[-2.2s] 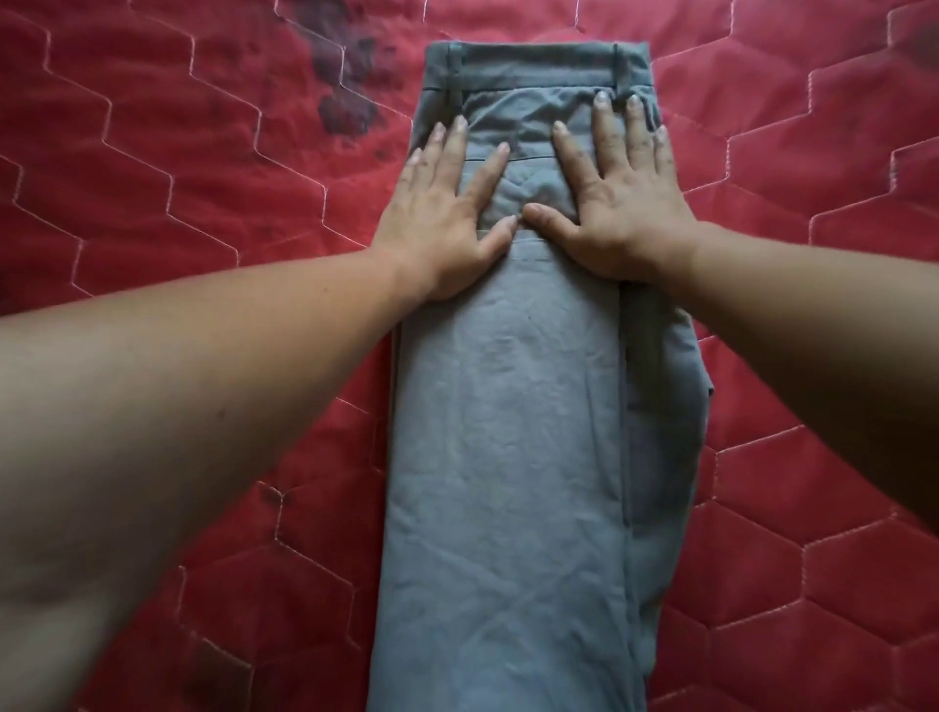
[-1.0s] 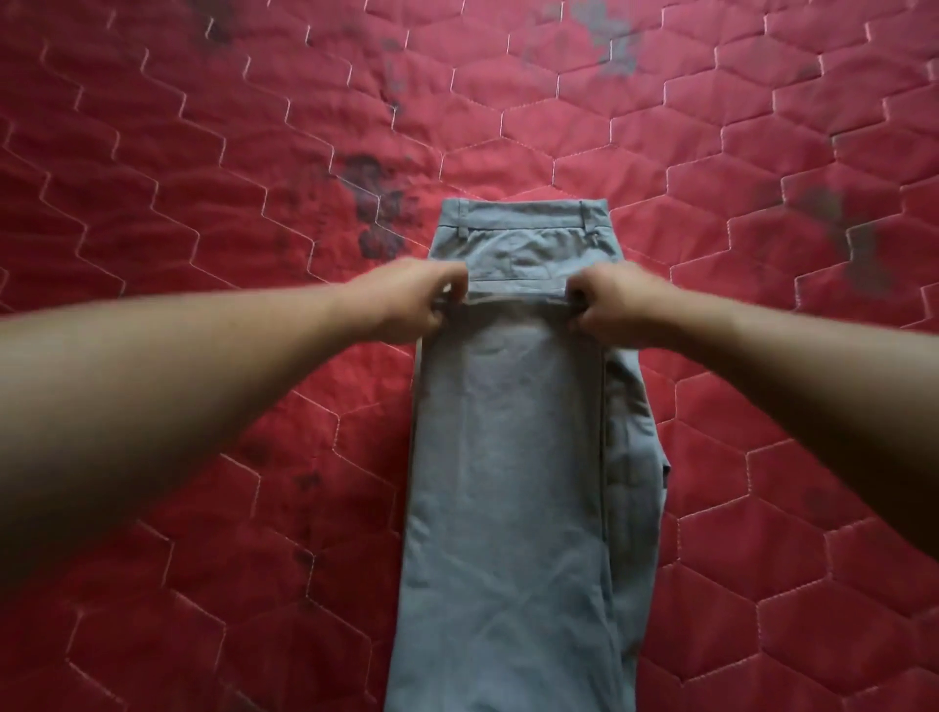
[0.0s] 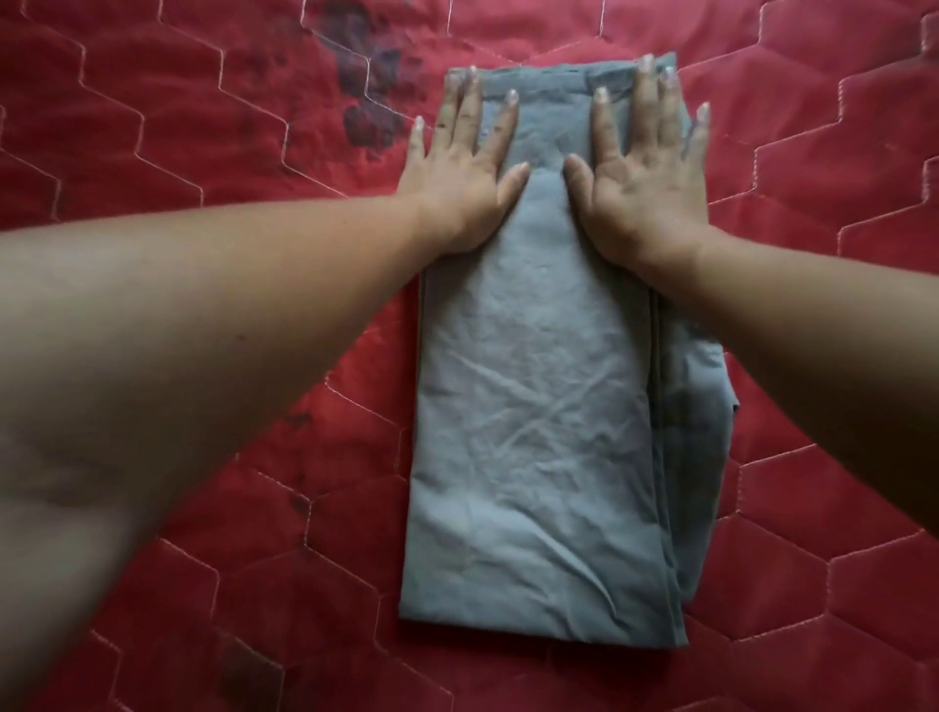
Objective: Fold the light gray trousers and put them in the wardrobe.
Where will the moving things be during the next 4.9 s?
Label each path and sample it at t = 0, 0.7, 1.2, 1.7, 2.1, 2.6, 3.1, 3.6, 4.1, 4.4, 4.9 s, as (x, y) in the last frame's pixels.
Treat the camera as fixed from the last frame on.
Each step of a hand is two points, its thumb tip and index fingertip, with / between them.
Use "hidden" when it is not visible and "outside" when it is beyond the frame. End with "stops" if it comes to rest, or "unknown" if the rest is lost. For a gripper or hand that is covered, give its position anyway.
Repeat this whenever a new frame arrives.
light gray trousers: (558, 360) (564, 344) (563, 369) (542, 504) (538, 530) (544, 530) (543, 514) (546, 524) (546, 700) outside (538, 690)
left hand: (520, 171)/(504, 98) (512, 517)/(511, 443) (462, 555)/(459, 498) outside/(424, 705) (479, 555)/(478, 471) (513, 469)/(515, 390) (508, 327)/(495, 259) (474, 267)/(471, 252) (446, 492)/(476, 433) outside outside
right hand: (567, 164)/(598, 99) (541, 517)/(565, 439) (618, 568)/(636, 508) outside/(608, 690) (583, 575)/(598, 488) (581, 476)/(601, 401) (576, 335)/(608, 261) (644, 266)/(640, 240) (683, 526)/(680, 454) outside outside

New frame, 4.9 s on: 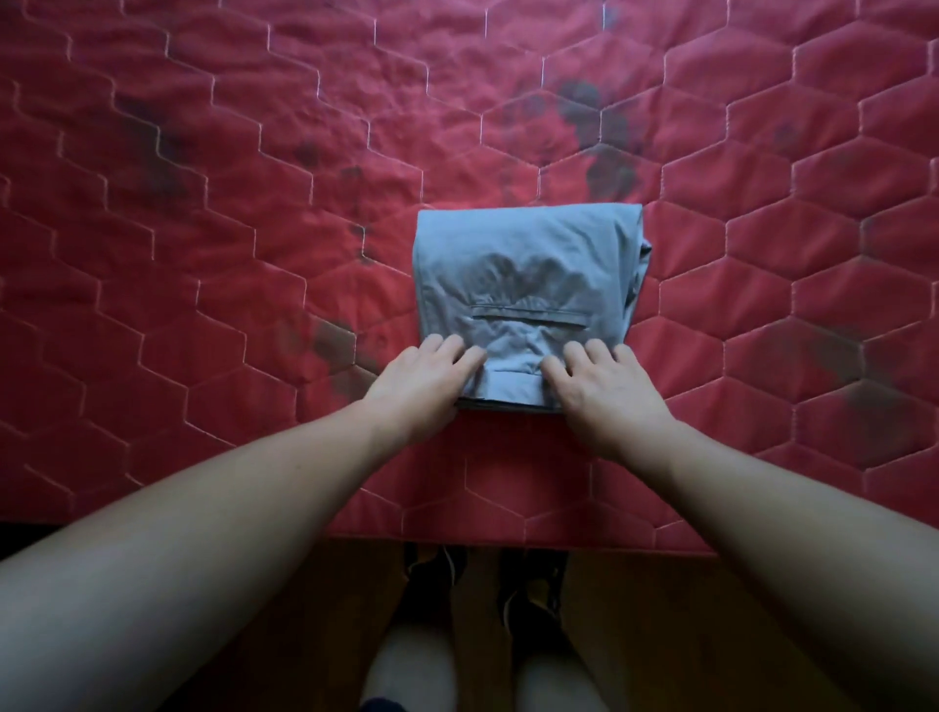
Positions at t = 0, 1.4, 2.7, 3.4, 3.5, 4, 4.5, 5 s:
light gray trousers: (525, 301) (520, 313) (535, 258) (531, 260) (531, 265) (534, 263) (533, 272) (534, 210)
left hand: (448, 405)/(475, 358) (480, 295)/(474, 243) (433, 363)/(441, 343) (513, 262)/(510, 211) (512, 230)/(511, 178) (509, 209)/(490, 152) (439, 265)/(459, 244) (343, 194)/(378, 129)
right hand: (576, 395)/(562, 371) (540, 297)/(561, 241) (581, 366)/(568, 338) (526, 257)/(552, 200) (534, 230)/(559, 179) (548, 218)/(609, 159) (598, 269)/(594, 244) (732, 220)/(680, 125)

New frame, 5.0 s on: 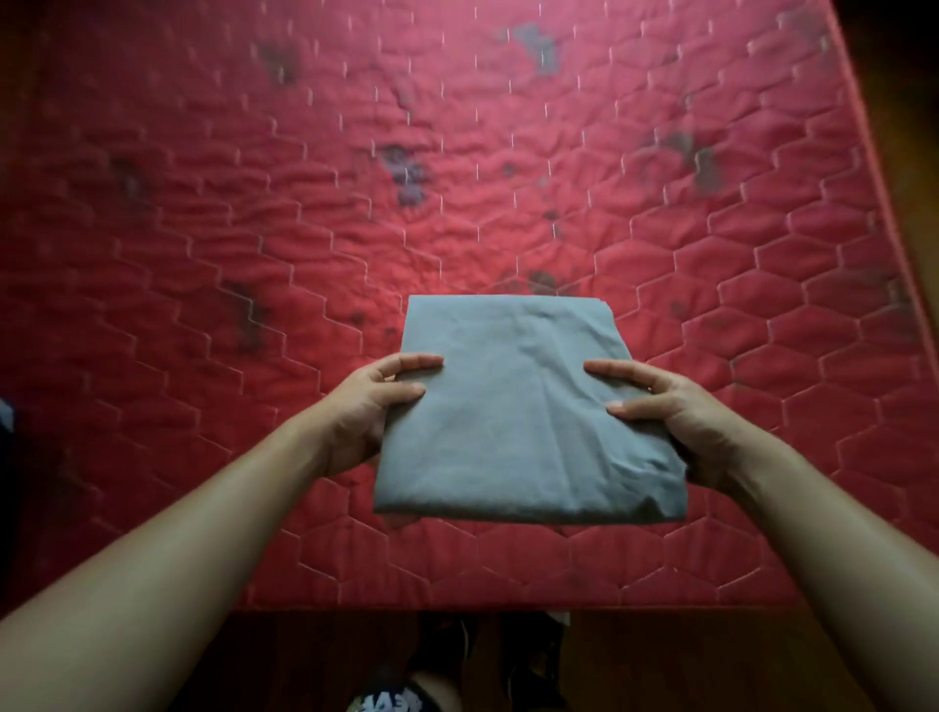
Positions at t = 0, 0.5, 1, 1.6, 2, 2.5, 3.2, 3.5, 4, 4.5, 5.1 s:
light gray trousers: (521, 408) (259, 705) hidden hidden hidden hidden hidden hidden hidden hidden hidden
left hand: (427, 398)/(444, 367) (100, 606)/(122, 508) unknown
right hand: (606, 418)/(583, 371) (558, 515)/(461, 411) unknown

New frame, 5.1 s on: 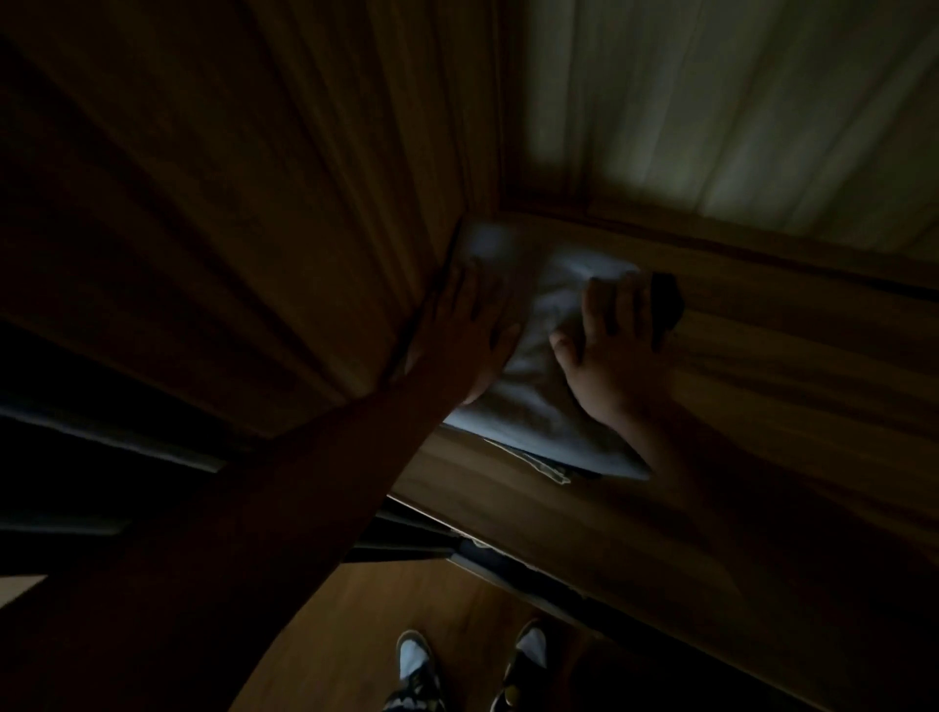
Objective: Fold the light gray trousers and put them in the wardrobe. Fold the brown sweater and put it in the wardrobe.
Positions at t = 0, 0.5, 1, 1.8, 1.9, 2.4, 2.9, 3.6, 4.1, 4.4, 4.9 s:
light gray trousers: (540, 345) (530, 337) (518, 349) hidden hidden hidden hidden hidden hidden hidden hidden
left hand: (511, 325)/(497, 273) (479, 359)/(475, 315) (444, 491)/(446, 437) outside outside outside outside outside outside outside outside
right hand: (556, 331)/(596, 282) (536, 393)/(575, 334) (516, 481)/(534, 445) outside outside outside outside outside outside outside outside

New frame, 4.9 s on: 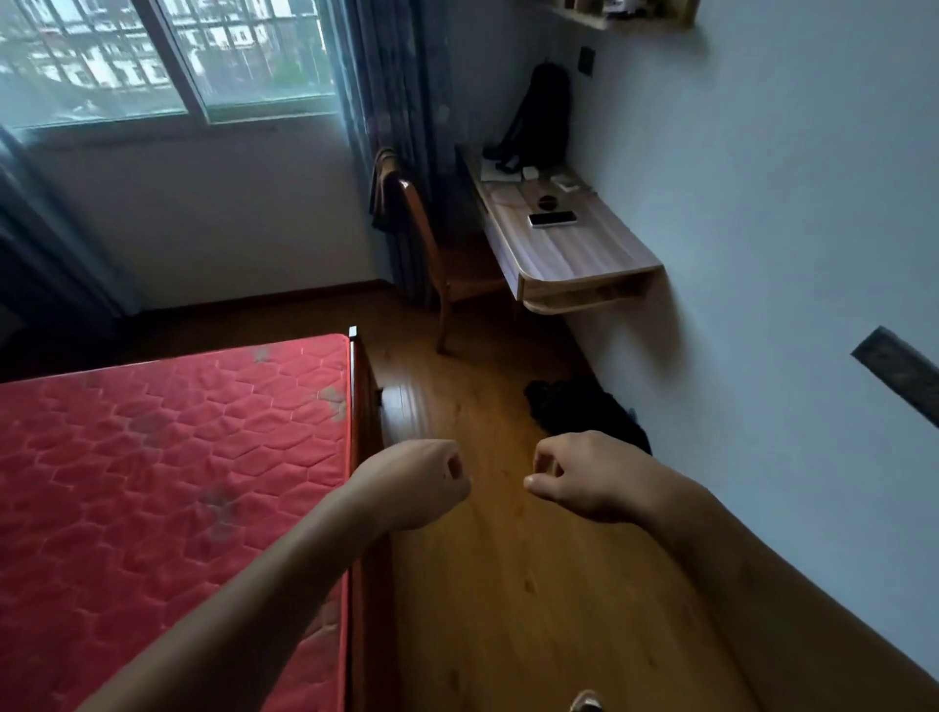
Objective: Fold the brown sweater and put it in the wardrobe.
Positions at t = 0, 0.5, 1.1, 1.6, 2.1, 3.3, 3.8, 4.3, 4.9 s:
brown sweater: (386, 188) (386, 188) (386, 188) (386, 188) (386, 188) (397, 186) (376, 163) (319, 179) (263, 243)
left hand: (475, 474)/(464, 482) (478, 284)/(470, 292) (407, 202)/(403, 210) (396, 158)/(392, 163) (399, 141)/(396, 141) (382, 165)/(380, 160) (360, 138)/(362, 133) (296, 146)/(295, 139) (230, 202)/(221, 198)
right hand: (520, 477)/(530, 471) (505, 281)/(510, 285) (422, 198)/(429, 203) (411, 153)/(415, 158) (406, 138)/(408, 142) (409, 171)/(405, 170) (385, 130)/(379, 132) (316, 127)/(308, 131) (244, 184)/(226, 183)

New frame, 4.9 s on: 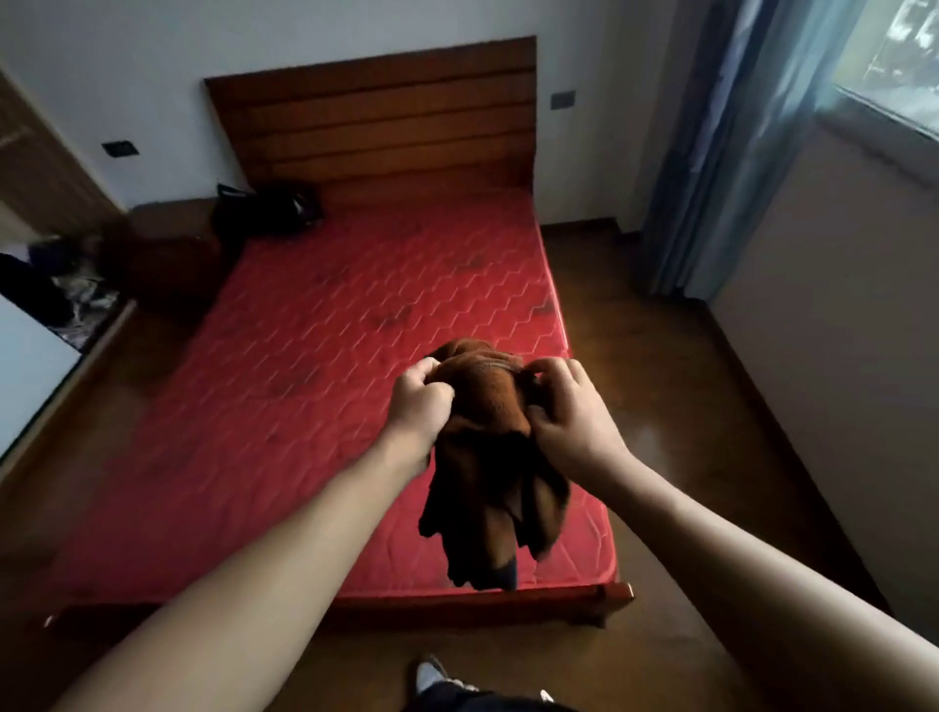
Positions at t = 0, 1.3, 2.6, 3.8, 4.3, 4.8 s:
brown sweater: (489, 458) (426, 430) (338, 387) (364, 380) (383, 390) (307, 354)
left hand: (443, 404)/(457, 388) (397, 379)/(407, 361) (280, 333)/(276, 281) (322, 322)/(312, 264) (317, 329)/(334, 310) (266, 251)/(285, 234)
right hand: (530, 407)/(528, 377) (382, 340)/(372, 345) (298, 305)/(302, 294) (314, 278)/(316, 292) (351, 289)/(360, 313) (281, 355)/(330, 319)

